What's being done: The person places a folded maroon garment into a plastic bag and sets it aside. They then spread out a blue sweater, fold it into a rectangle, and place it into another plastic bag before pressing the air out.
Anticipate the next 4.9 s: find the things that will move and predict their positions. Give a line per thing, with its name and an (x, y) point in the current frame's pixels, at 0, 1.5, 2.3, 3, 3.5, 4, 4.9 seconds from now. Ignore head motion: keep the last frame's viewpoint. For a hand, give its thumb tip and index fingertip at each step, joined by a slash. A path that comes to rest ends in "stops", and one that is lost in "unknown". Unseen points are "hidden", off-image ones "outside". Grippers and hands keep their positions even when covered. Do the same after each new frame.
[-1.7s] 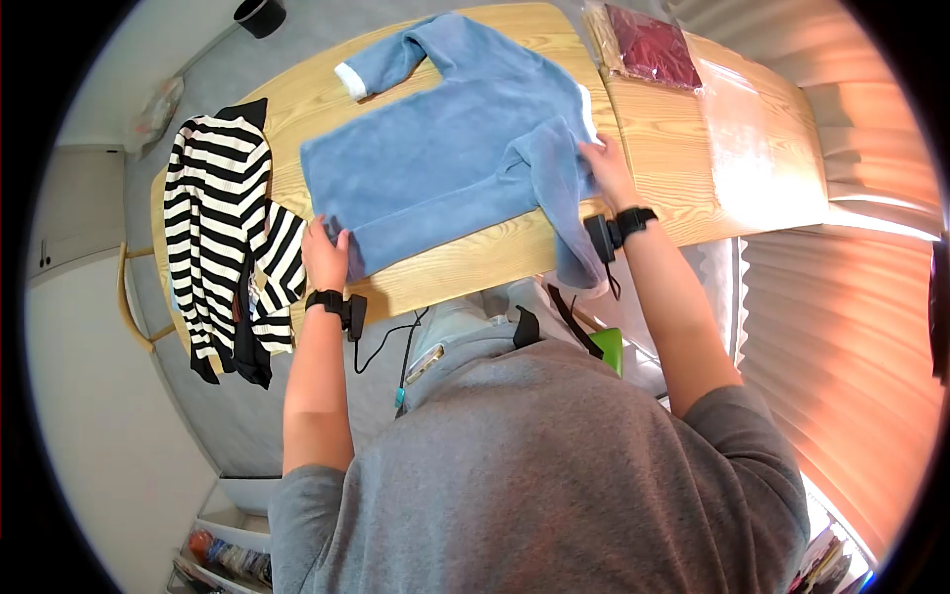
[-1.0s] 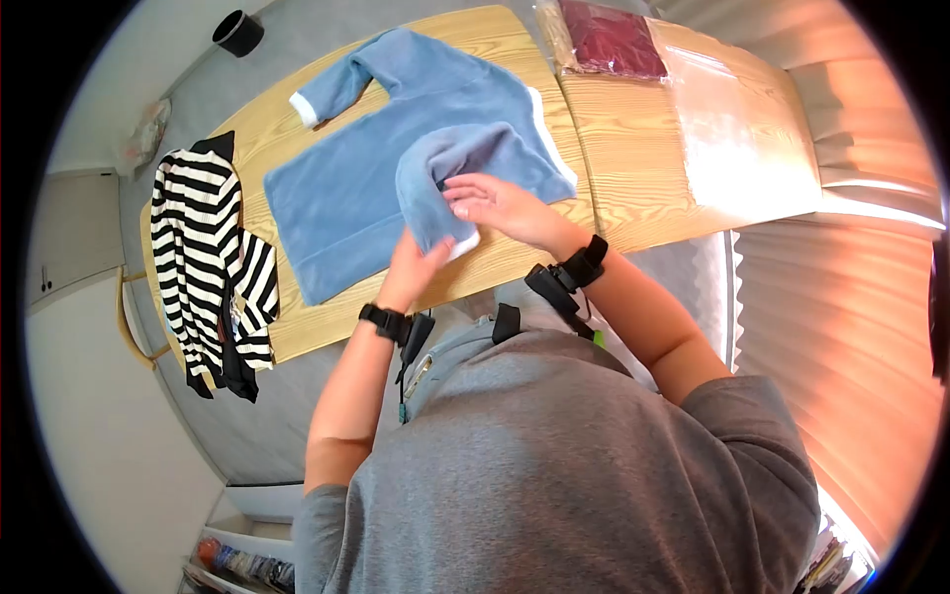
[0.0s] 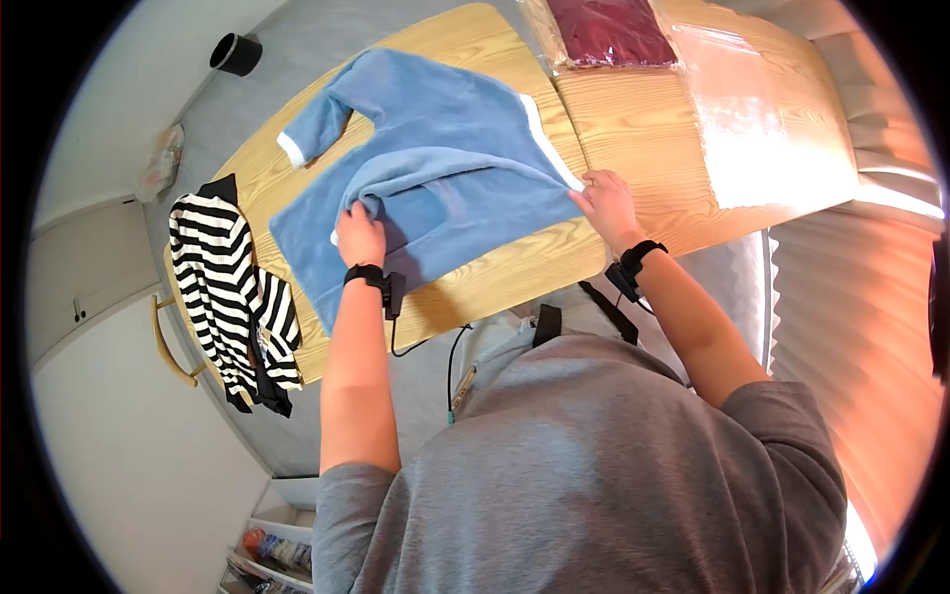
blue sweater with white trim: (427, 178) (411, 208) (406, 197) (387, 196) (402, 187) (403, 220) (401, 200)
left hand: (372, 218)/(359, 201) (336, 317)/(337, 311) (357, 299)/(341, 273) (289, 272)/(267, 249) (292, 213)/(290, 196) (300, 277)/(310, 260) (352, 239)/(374, 207)
right hand: (573, 194)/(586, 193) (573, 206)/(569, 195) (468, 227)/(455, 198) (472, 123)/(475, 116) (409, 73)/(425, 57) (484, 151)/(488, 148) (428, 260)/(401, 248)

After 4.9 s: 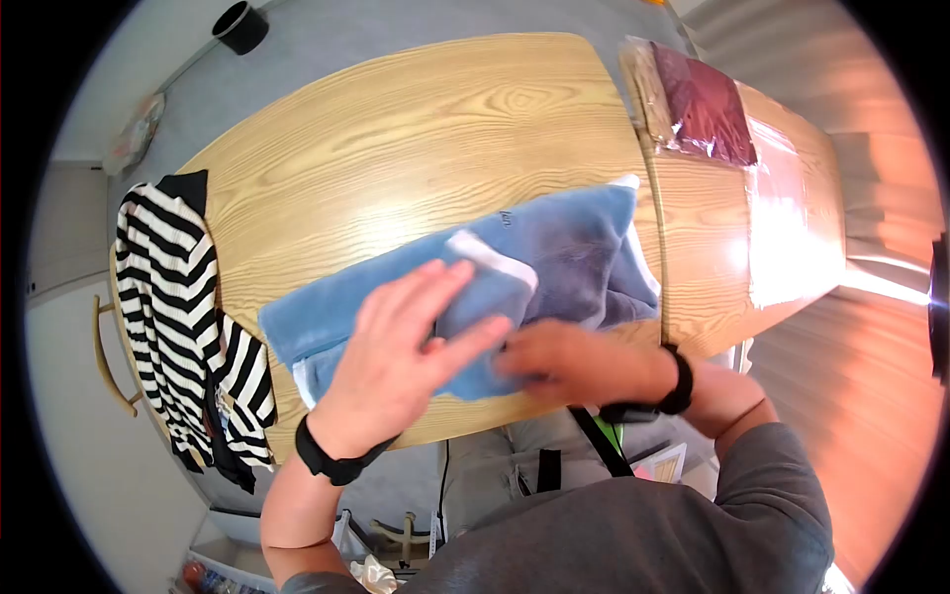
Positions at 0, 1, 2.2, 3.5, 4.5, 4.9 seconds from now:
blue sweater with white trim: (482, 282) (503, 297) (459, 295) (459, 296) (432, 328) (452, 319)
left hand: (423, 345)/(490, 311) (439, 338)/(458, 325) (287, 344)/(276, 323) (297, 337)/(295, 331) (310, 419)/(302, 397) (381, 384)/(358, 365)
right hand: (525, 381)/(491, 362) (620, 206)/(599, 192) (626, 185)/(615, 170) (492, 252)/(510, 205) (387, 378)/(375, 340) (405, 386)/(388, 358)

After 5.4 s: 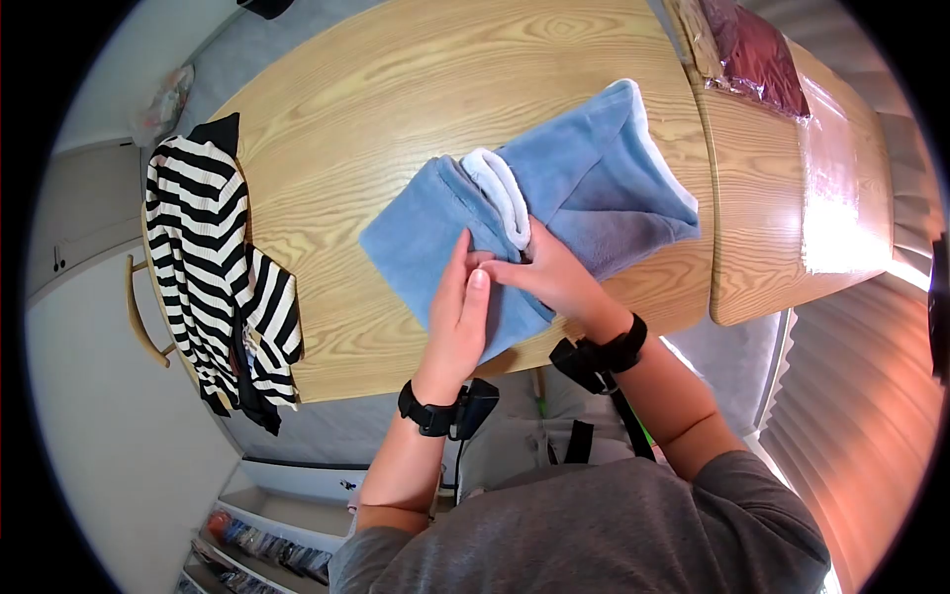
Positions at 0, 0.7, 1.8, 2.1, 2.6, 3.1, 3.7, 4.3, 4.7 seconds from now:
blue sweater with white trim: (522, 220) (528, 223) (591, 205) (614, 186) (614, 185) (594, 197) (594, 198) (586, 203) (609, 203)
left hand: (480, 265)/(467, 231) (463, 281)/(456, 242) (584, 247)/(566, 210) (630, 205)/(633, 151) (637, 189)/(637, 137) (644, 195)/(642, 147) (659, 230)/(690, 187) (654, 235)/(671, 219) (644, 222)/(671, 201)
right hand: (491, 254)/(489, 221) (519, 254)/(509, 219) (584, 221)/(558, 191) unknown

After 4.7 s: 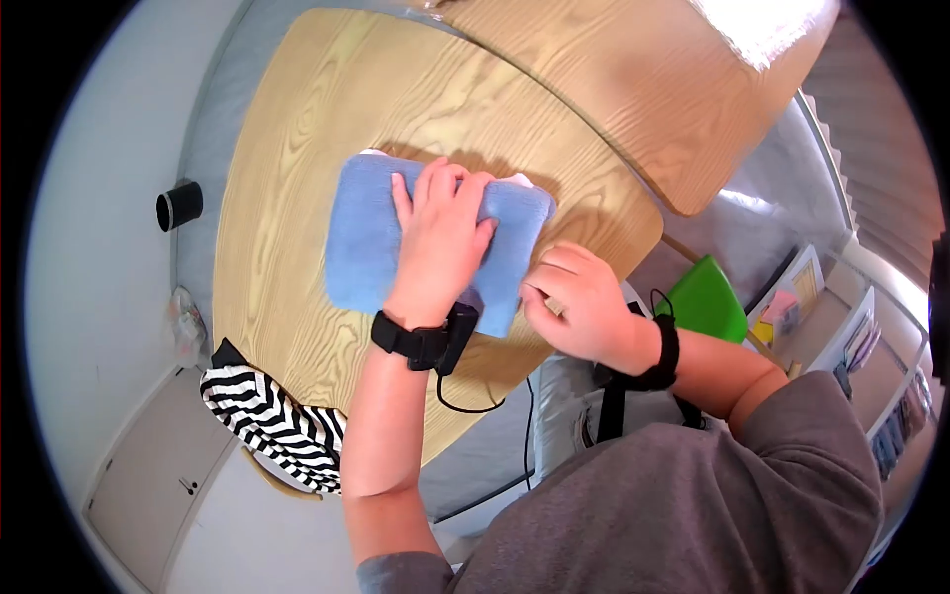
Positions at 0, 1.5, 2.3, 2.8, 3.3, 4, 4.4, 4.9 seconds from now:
blue sweater with white trim: (433, 241) (389, 305) (447, 311) (457, 289) stops
clear plastic bag: (760, 27) (760, 27) (760, 27) (760, 27) (760, 27) hidden outside hidden
left hand: (483, 220)/(487, 178) (413, 430)/(395, 424) (492, 365)/(437, 335) (527, 334)/(464, 285) (526, 324)/(456, 277) stops
right hand: (520, 305)/(518, 286) (508, 302)/(474, 292) (492, 243)/(482, 238) (478, 290)/(451, 246) (685, 19)/(682, 12) outside/(704, 1) outside outside

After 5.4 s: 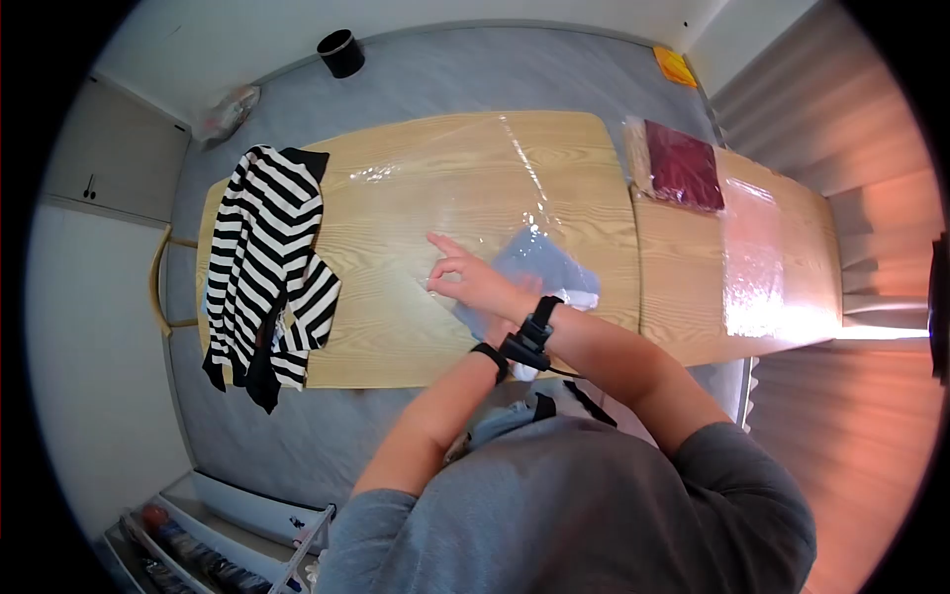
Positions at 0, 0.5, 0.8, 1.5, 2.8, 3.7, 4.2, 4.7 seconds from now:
blue sweater with white trim: (527, 282) (527, 282) (527, 297) (528, 295) (513, 320) (521, 290) (516, 281) (510, 279)
clear plastic bag: (445, 200) (433, 218) stops
left hand: (551, 323)/(554, 289) (544, 345)/(549, 293) (543, 343)/(550, 291) (524, 337)/(532, 302) (446, 300)/(459, 265) (446, 309)/(453, 284) (442, 299)/(438, 299) (437, 297)/(432, 301)
right hand: (428, 285)/(431, 283) (574, 238)/(585, 229) (555, 318)/(551, 315) (534, 299)/(537, 293) (531, 310)/(526, 314) (534, 287)/(527, 285) (529, 279)/(527, 273) (520, 275)/(516, 271)

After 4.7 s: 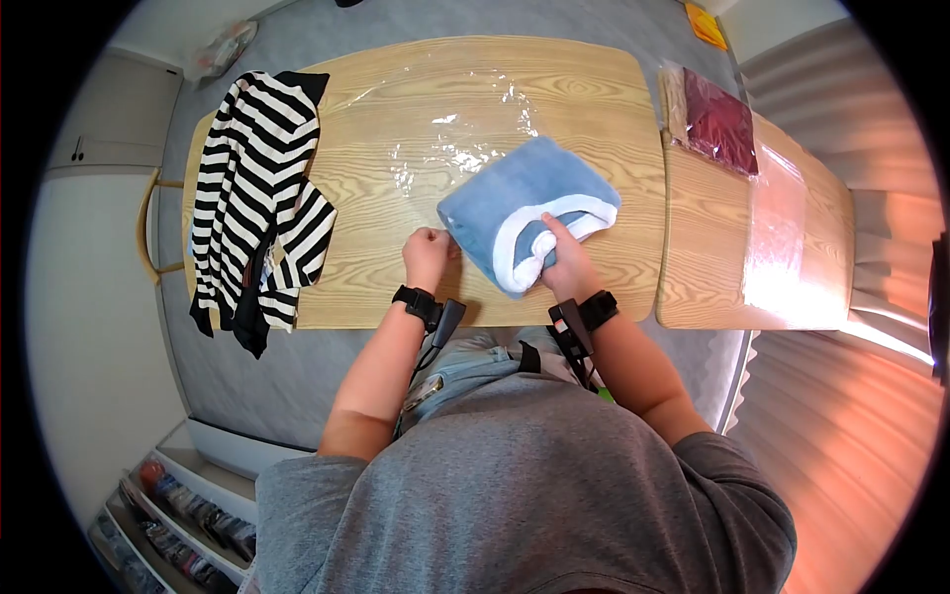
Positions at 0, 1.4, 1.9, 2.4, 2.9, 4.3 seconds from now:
blue sweater with white trim: (528, 214) (502, 209) (494, 204) (479, 196) (470, 194) (449, 188)
clear plastic bag: (442, 137) (418, 140) (418, 135) (407, 137) (419, 127) (438, 121)
left hand: (445, 229)/(438, 233) (493, 163)/(503, 137) (505, 186)/(510, 167) (529, 296)/(529, 260) (510, 240)/(496, 220) (467, 227)/(468, 188)
right hand: (542, 210)/(536, 205) (505, 220)/(520, 209) (509, 212)/(515, 195) (493, 221)/(485, 210) (486, 213)/(473, 209) (521, 184)/(520, 182)

